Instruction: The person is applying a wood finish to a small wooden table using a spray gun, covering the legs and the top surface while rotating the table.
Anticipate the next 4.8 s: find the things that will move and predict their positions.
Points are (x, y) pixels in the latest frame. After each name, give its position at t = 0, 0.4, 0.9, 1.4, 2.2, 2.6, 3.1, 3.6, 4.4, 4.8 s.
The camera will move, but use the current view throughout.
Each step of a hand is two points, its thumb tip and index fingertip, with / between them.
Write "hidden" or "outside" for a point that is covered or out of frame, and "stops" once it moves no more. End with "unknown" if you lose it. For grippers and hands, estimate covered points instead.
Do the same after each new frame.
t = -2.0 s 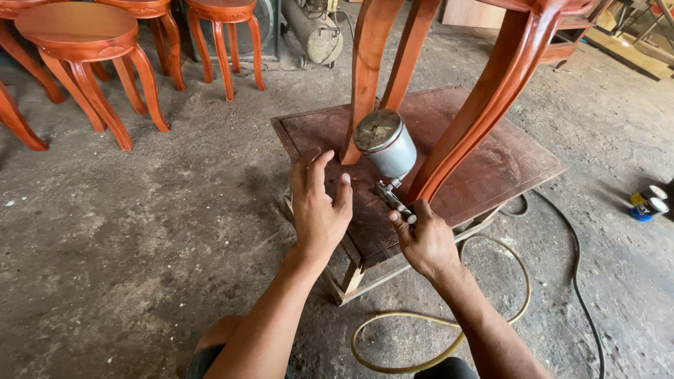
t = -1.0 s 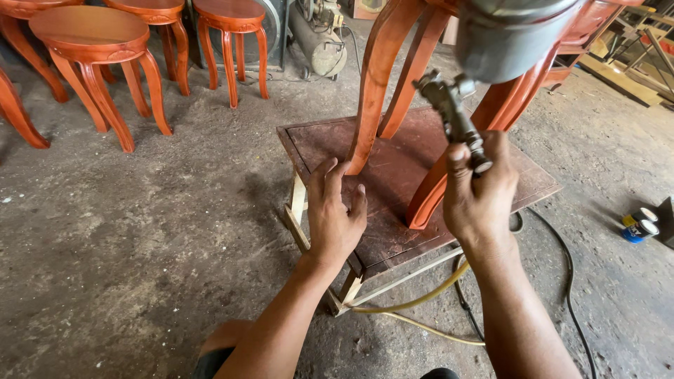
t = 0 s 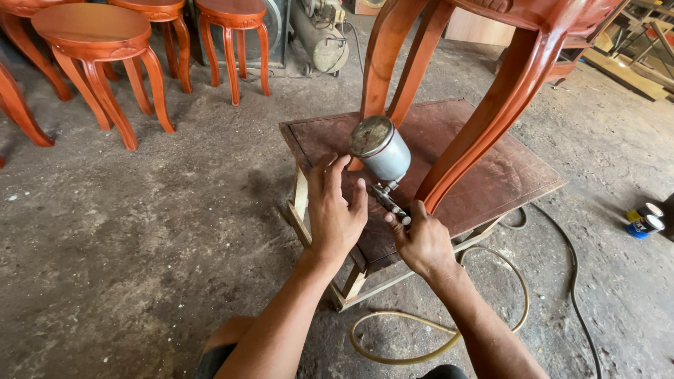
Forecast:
metal spray gun with cup: (388, 177) (444, 105) (478, 63) (415, 124) (389, 148) (459, 67) (448, 79) (401, 206) (500, 261) (444, 263)
left hand: (360, 181)/(345, 156) (359, 183)/(347, 157) (359, 181)/(346, 157) (358, 182)/(346, 157) (351, 176)/(337, 153) (350, 176)/(336, 154) (365, 178)/(355, 163) outside (342, 312)/(340, 305) (330, 270)/(327, 260)
right hand: (386, 214)/(410, 214) (427, 168)/(444, 175) (450, 136)/(464, 143) (404, 179)/(426, 184) (386, 193)/(410, 195) (434, 133)/(447, 148) (430, 141)/(442, 153) (412, 268)/(400, 255) (497, 318)/(460, 302) (430, 324)/(413, 305)

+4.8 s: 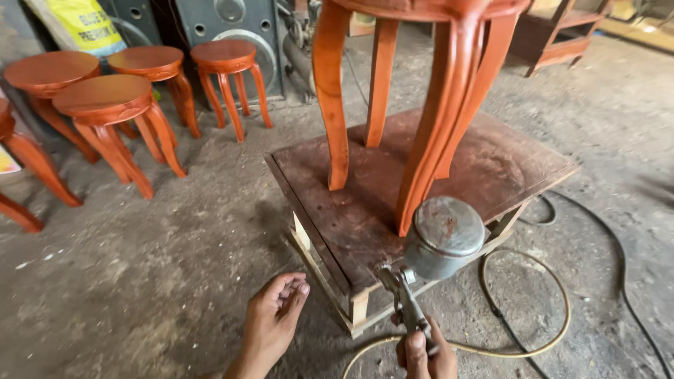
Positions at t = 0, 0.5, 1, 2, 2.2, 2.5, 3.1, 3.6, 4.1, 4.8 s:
metal spray gun with cup: (430, 265) (457, 258) (431, 203) (437, 216) (442, 215) (440, 214) (480, 202) (489, 187) (413, 201) (473, 169)
round orange wooden table: (411, 84) (411, 84) (411, 84) (413, 72) (417, 75) (407, 68) (389, 53) (393, 57) stops
left hand: (305, 287)/(303, 276) (267, 150)/(268, 139) (274, 57)/(276, 55) outside outside outside outside (329, 176)/(316, 157) (334, 183)/(324, 162) (335, 195)/(325, 175)
right hand: (416, 334)/(404, 314) (436, 322)/(417, 313) (410, 268)/(398, 267) (433, 276)/(410, 270) (434, 267)/(412, 264) (429, 266)/(411, 267) (441, 242)/(429, 259) (441, 234)/(457, 241) (388, 243)/(415, 260) (429, 217)/(447, 237)

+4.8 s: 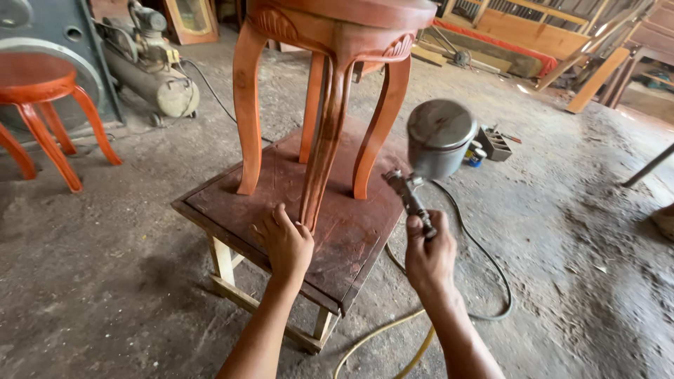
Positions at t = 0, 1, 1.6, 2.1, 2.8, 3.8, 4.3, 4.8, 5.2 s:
metal spray gun with cup: (429, 168) (468, 242) (462, 196) (431, 173) (451, 127) (395, 151) (514, 100) (489, 97) (530, 91)
left hand: (295, 222)/(280, 205) outside/(603, 346) (313, 213)/(287, 200) (323, 214)/(290, 200) stops
right hand: (413, 215)/(420, 225) (472, 277)/(444, 284) (454, 235)/(437, 243) (428, 211)/(433, 215) (443, 176)/(452, 181) (395, 188)/(396, 197) (491, 151)/(467, 159) (477, 168)/(450, 172) (501, 140)/(474, 150)

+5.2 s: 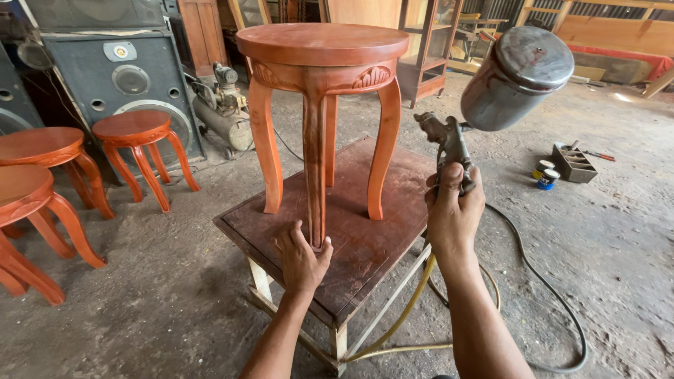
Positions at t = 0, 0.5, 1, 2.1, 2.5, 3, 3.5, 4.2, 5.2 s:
metal spray gun with cup: (487, 116) (413, 117) (465, 103) (487, 86) (466, 88) (437, 131) (449, 120) (407, 205) (463, 111)
right hand: (456, 165)/(445, 175) (401, 194)/(396, 192) (434, 169)/(423, 174) (459, 129)/(449, 138) (444, 144)/(450, 159) (426, 178)/(443, 194) (434, 169)/(448, 185) (405, 244)/(422, 251) (440, 164)/(459, 177)

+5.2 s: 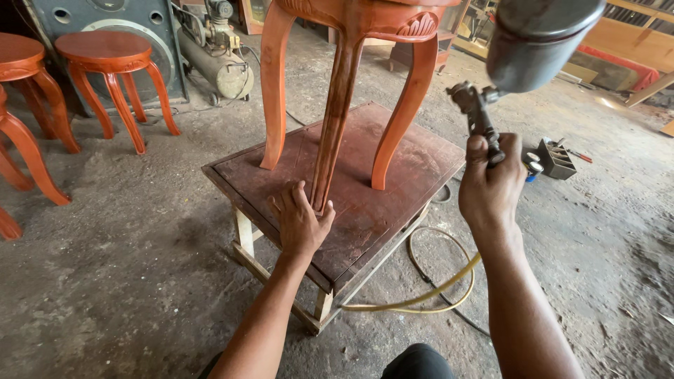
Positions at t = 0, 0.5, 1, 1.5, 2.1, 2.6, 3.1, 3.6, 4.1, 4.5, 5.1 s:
metal spray gun with cup: (511, 80) (449, 137) (419, 178) (449, 142) (499, 86) (427, 181) (373, 224) (354, 231) (336, 195) (361, 125) (371, 110)
left hand: (327, 203)/(300, 182) (328, 202)/(301, 182) (328, 203)/(301, 182) (328, 203)/(301, 183) (326, 203)/(298, 183) (323, 200)/(297, 182) (283, 178)/(260, 168) stops
right hand: (474, 135)/(487, 152) (436, 182)/(451, 195) (413, 217)/(431, 225) (440, 184)/(453, 197) (468, 138)/(478, 151) (421, 219)/(426, 236) (366, 274)/(382, 283) (342, 283)/(358, 289) (325, 251)/(347, 252) (344, 196)/(367, 203) (356, 186)/(378, 198)

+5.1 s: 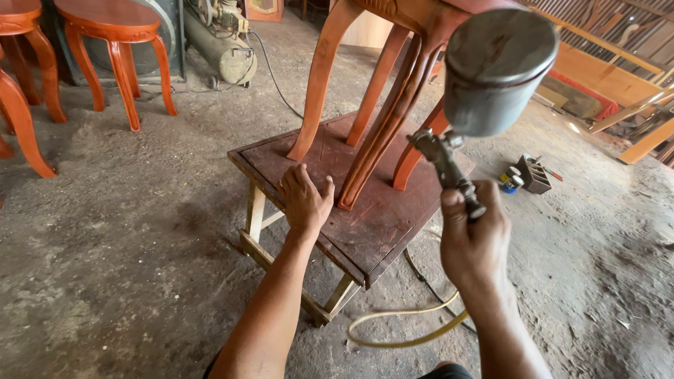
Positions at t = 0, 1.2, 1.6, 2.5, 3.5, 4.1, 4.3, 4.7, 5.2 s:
metal spray gun with cup: (474, 121) (463, 154) (527, 113) (404, 207) (492, 125) (501, 100) (509, 86) (547, 88) (433, 194)
right hand: (453, 189)/(462, 201) (445, 214)/(454, 223) (499, 167)/(498, 183) (397, 253)/(410, 263) (476, 184)/(481, 194) (488, 159)/(489, 177) (484, 147)/(480, 163) (513, 149)/(498, 156) (428, 238)/(425, 256)

